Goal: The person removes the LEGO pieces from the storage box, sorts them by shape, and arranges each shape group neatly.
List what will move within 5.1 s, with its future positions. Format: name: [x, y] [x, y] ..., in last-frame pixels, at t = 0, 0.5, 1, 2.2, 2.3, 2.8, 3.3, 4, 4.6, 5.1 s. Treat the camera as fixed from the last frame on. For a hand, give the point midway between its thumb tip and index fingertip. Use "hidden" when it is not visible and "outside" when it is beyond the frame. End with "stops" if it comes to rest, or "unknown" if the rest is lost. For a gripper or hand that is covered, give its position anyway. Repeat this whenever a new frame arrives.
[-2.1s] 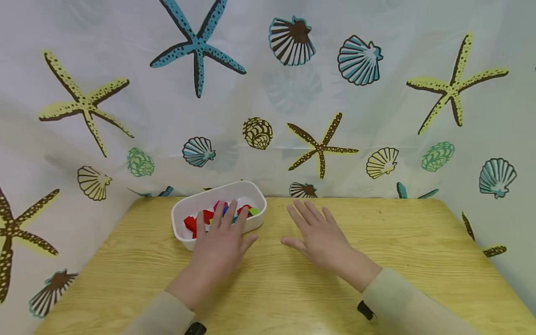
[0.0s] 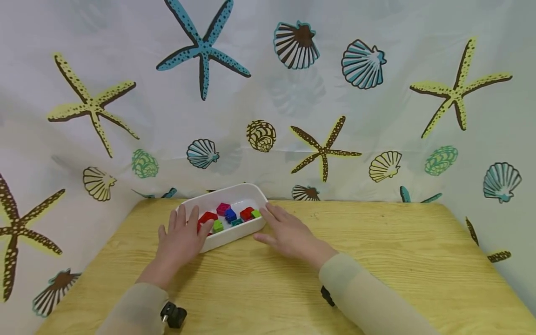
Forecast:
white plastic storage box: [224, 216] [226, 216] [235, 218] [264, 225] [266, 226] [277, 228] stops
red LEGO brick: [247, 214] [249, 214] [258, 219] [287, 230] [289, 231] [298, 232] [298, 233] [298, 233] [296, 228] [296, 228]
red LEGO brick: hidden hidden [207, 225] [234, 224] [236, 225] [243, 223] stops
red LEGO brick: [208, 219] [210, 218] [220, 217] [249, 221] [250, 222] [259, 223] stops
red LEGO brick: hidden hidden [216, 234] [241, 239] [244, 240] [249, 242] stops
left hand: [199, 211] [200, 213] [206, 211] [231, 212] [232, 213] [237, 210] [232, 211] stops
right hand: [245, 216] [247, 220] [258, 227] [286, 244] [288, 245] [296, 244] [283, 222] [278, 226] stops

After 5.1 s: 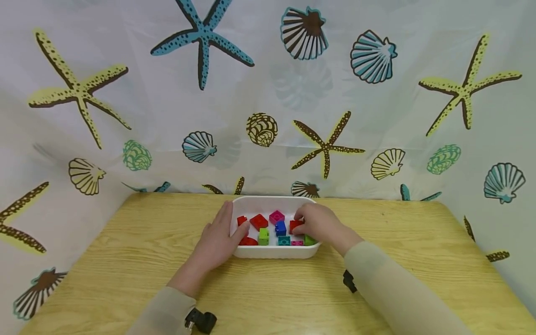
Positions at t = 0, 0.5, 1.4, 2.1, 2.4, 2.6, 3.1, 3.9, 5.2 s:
red LEGO brick: [296, 226] [295, 225] [319, 206] [339, 217] [339, 223] [338, 223] [338, 224] hidden [338, 225]
right hand: [277, 222] [274, 220] [296, 203] [314, 211] [314, 216] [314, 217] [314, 218] [276, 199] [231, 218]

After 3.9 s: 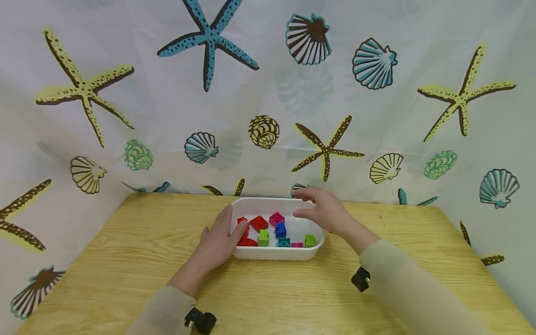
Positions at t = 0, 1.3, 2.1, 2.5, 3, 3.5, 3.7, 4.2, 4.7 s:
red LEGO brick: [242, 221] [242, 221] [243, 221] [244, 220] [248, 209] [272, 201] [286, 201] [331, 205] [359, 213]
right hand: [277, 200] [231, 219] [229, 219] [232, 218] [236, 205] [256, 199] [269, 198] [310, 202] [334, 209]

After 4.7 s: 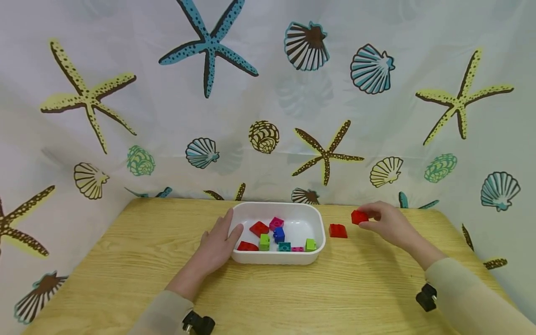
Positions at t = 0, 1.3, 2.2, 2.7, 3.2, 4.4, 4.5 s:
red LEGO brick: [359, 217] [359, 232] stops
right hand: [334, 213] [333, 226] [280, 205] [256, 213] [247, 217] stops

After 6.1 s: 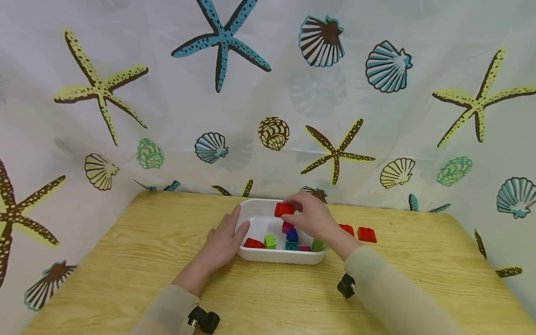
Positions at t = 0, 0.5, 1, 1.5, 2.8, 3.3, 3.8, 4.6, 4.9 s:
red LEGO brick: [284, 210] [311, 210] [356, 218] [386, 228] [389, 236] stops
right hand: [267, 207] [291, 207] [333, 213] [359, 223] [363, 228] [340, 208] [276, 210] [242, 227] [243, 234]

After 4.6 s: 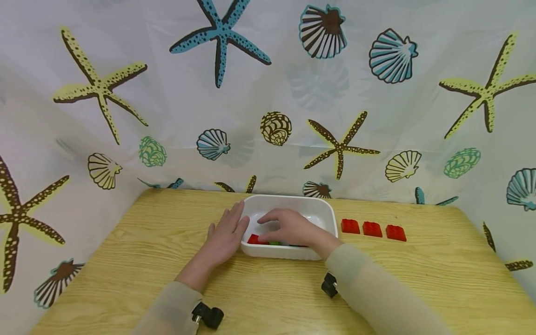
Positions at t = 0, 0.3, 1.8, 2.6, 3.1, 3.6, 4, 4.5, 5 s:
red LEGO brick: [256, 240] [256, 240] [266, 228] [272, 217] [288, 212] [339, 212] [379, 212] [415, 223] [423, 235]
right hand: [245, 224] [246, 230] [252, 220] [256, 212] [272, 207] [317, 207] [353, 207] [385, 218] [394, 228]

